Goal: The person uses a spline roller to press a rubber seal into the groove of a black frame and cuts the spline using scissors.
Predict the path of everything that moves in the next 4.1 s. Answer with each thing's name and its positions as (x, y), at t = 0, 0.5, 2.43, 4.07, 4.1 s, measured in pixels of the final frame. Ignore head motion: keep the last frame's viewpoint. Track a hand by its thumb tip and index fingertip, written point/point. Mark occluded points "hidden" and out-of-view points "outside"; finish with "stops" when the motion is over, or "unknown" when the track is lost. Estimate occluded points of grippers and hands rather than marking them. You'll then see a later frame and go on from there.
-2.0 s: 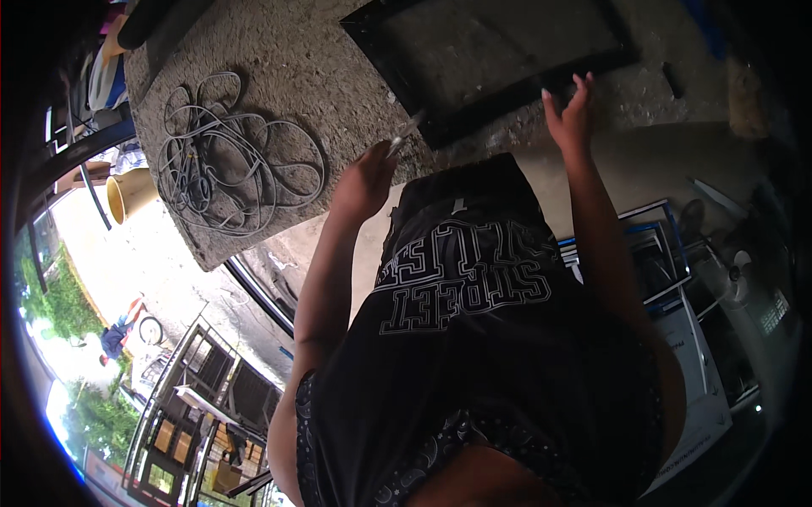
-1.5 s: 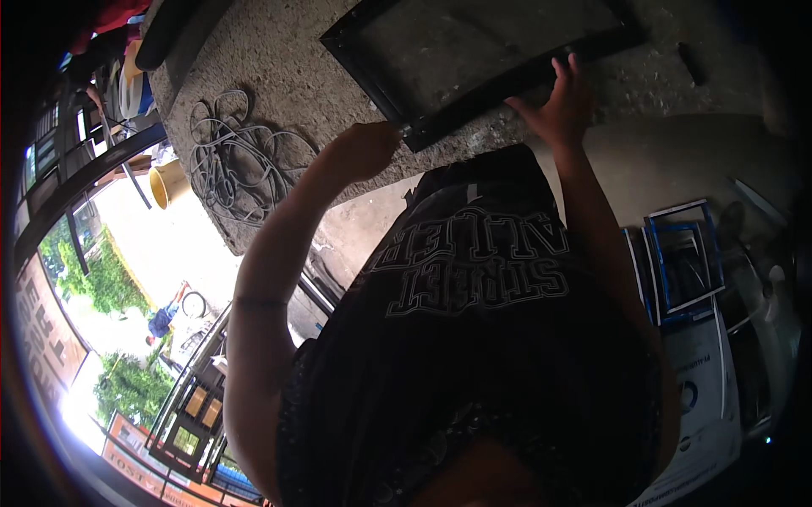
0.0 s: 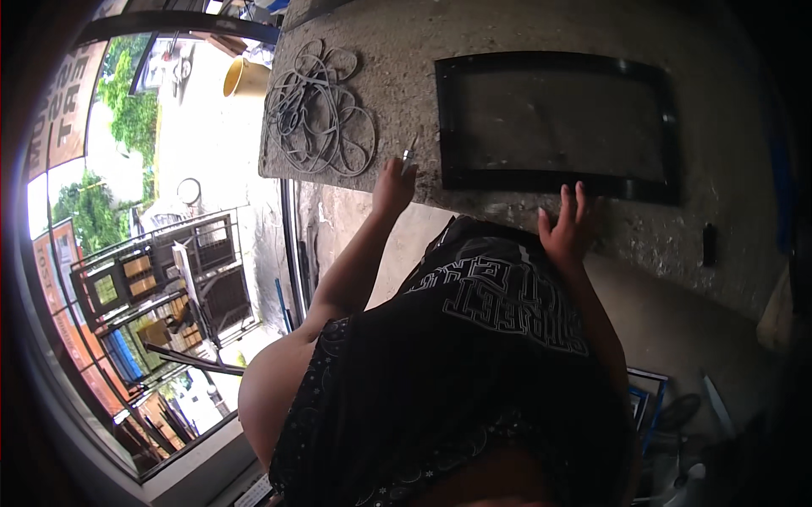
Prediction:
long grey rubber spline cord: (315, 112) (298, 114) (309, 122) (316, 117) (316, 117)
left hand: (419, 168)/(407, 168) (353, 136)/(343, 137) outside (396, 168)/(397, 170) (394, 165)/(397, 168)
right hand: (545, 211)/(566, 187) (543, 187)/(550, 165) (701, 424)/(711, 399) (470, 160)/(462, 158) (470, 160)/(461, 158)

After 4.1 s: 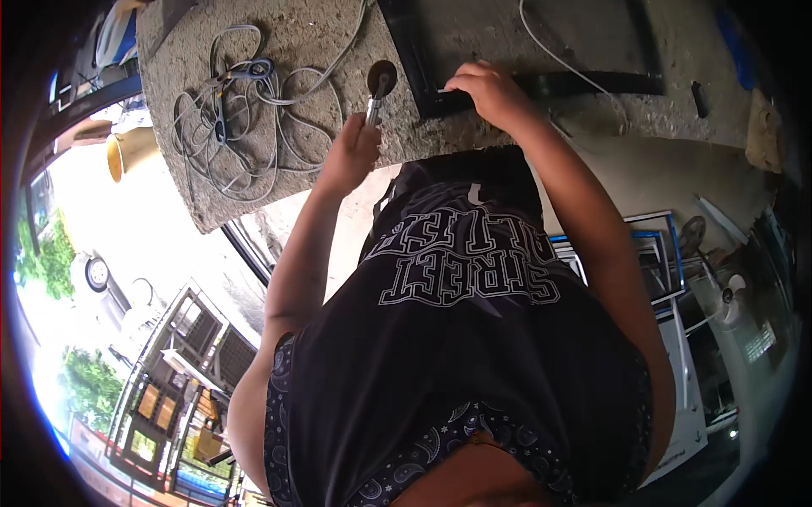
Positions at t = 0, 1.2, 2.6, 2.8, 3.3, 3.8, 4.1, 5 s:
metal-handled spline roller: (377, 98) (408, 96) (412, 102) (420, 98) (491, 79) (521, 74) (560, 71) (597, 66)
long grey rubber spline cord: (254, 117) (261, 94) (301, 64) (312, 56) (359, 32) (413, 25) (424, 13) outside
left hand: (375, 129)/(377, 131) (411, 97)/(396, 94) (425, 107)/(404, 100) (432, 107)/(415, 99) (471, 93)/(479, 85) (532, 88)/(518, 77) (570, 79)/(546, 65) (606, 73)/(585, 62)
right hand: (466, 86)/(454, 86) (555, 126)/(540, 143) (648, 64)/(652, 68) (646, 64)/(651, 68) (644, 65)/(651, 68) (654, 62)/(656, 65) (650, 46)/(648, 53) (667, 45)/(654, 44)

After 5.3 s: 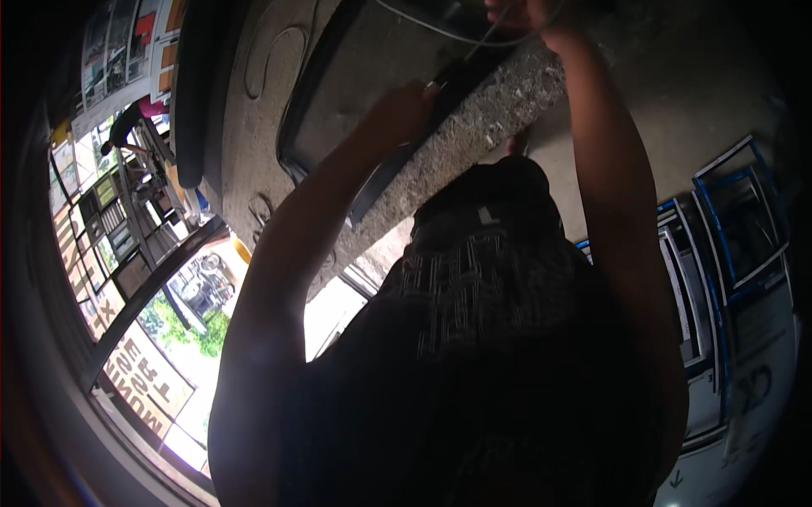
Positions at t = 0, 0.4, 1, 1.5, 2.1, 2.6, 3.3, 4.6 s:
metal-handled spline roller: (435, 86) (451, 67) (448, 67) (448, 70) (445, 72) (359, 196) (321, 245) (324, 235)
long grey rubber spline cord: (261, 215) (259, 218) (258, 230) (259, 235) (318, 268) (280, 256) (315, 212) (283, 238)
left hand: (432, 93)/(419, 99) (445, 76)/(425, 84) (449, 76)/(431, 83) (450, 79)/(430, 89) (453, 65)/(431, 79) (369, 201)/(364, 194) (340, 243)/(335, 242) (351, 245)/(350, 239)
right hand: outside outside outside/(534, 26) (449, 184)/(458, 174) (459, 143)/(446, 116) (496, 172)/(492, 153) (493, 14)/(513, 8) (347, 255)/(349, 251)

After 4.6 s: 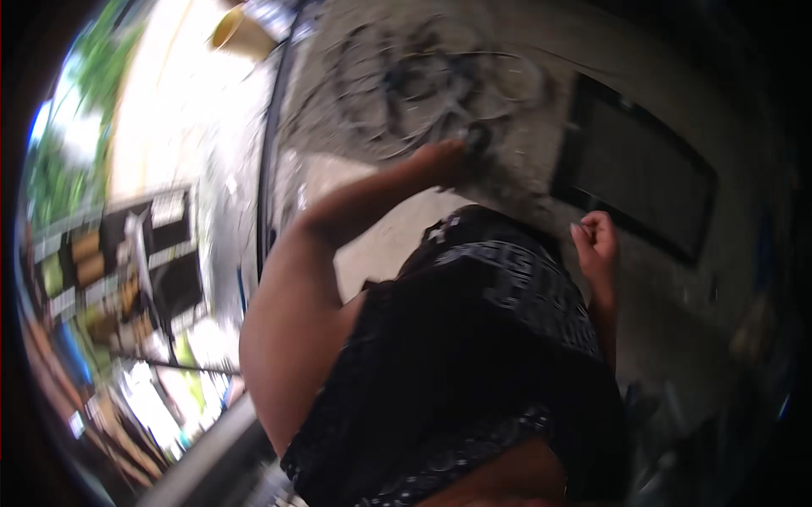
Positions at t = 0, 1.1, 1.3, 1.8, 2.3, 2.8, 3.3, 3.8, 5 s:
metal-handled spline roller: (467, 142) (459, 159) stops
black rectangular screen frame: (637, 167) (630, 165) (623, 162) (655, 237) (663, 212) (624, 161) (624, 161) (624, 161) (605, 135)
left hand: (454, 176)/(451, 168) (561, 191)/(554, 189) (554, 178)/(547, 179) (601, 202)/(598, 196) (461, 178)/(460, 173) (435, 175)/(429, 161) (445, 178)/(437, 164) (445, 178)/(438, 165) (512, 166)/(503, 158)
right hand: (575, 227)/(580, 228) (684, 216)/(691, 222) (681, 219)/(680, 225) (668, 330)/(661, 316) (621, 269)/(613, 259) (591, 190)/(596, 188) (603, 251)/(614, 211) (598, 248)/(616, 225) (674, 155)/(692, 160)

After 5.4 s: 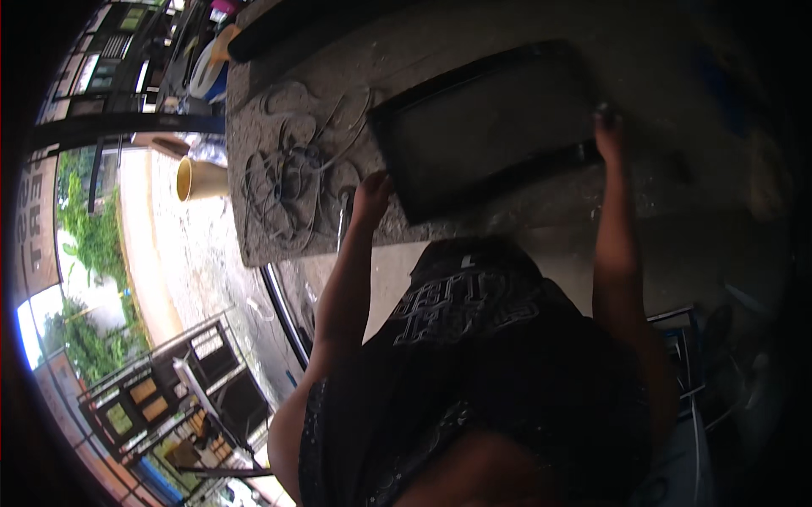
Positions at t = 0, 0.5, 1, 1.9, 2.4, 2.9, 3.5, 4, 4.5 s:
metal-handled spline roller: (344, 214) (344, 214) (344, 214) (367, 222) (415, 213) (419, 206) (425, 202) (439, 203) (447, 203)
black rectangular screen frame: (488, 127) (497, 151) stops
long grey rubber spline cord: (294, 171) (294, 171) (299, 167) (311, 153) stops
left hand: (388, 183)/(389, 177) (353, 220)/(339, 213) (302, 131)/(298, 131) (356, 244)/(353, 242) (408, 218)/(406, 213) (404, 214)/(405, 207) (410, 204)/(404, 199) (425, 209)/(420, 202) (430, 208)/(425, 202)
right hand: (591, 112)/(613, 112) (629, 164)/(637, 171) (628, 158)/(641, 162) (643, 147)/(642, 149) (643, 148)/(644, 157) (643, 148)/(649, 157) (641, 146)/(646, 155) (639, 153)/(646, 158) (640, 157)/(648, 160)

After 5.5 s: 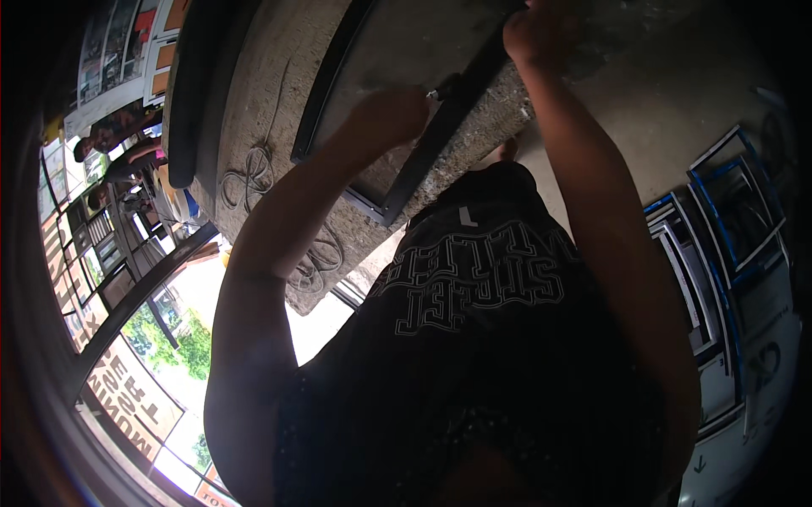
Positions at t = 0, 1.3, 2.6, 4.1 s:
metal-handled spline roller: (436, 93) (408, 151) (345, 253) (333, 258)
left hand: (428, 104)/(414, 105) (396, 163)/(386, 167) (357, 266)/(350, 264) (341, 266)/(337, 264)
right hand: (524, 12)/(540, 5) (531, 15)/(542, 6) (293, 136)/(301, 127) (238, 255)/(223, 243)

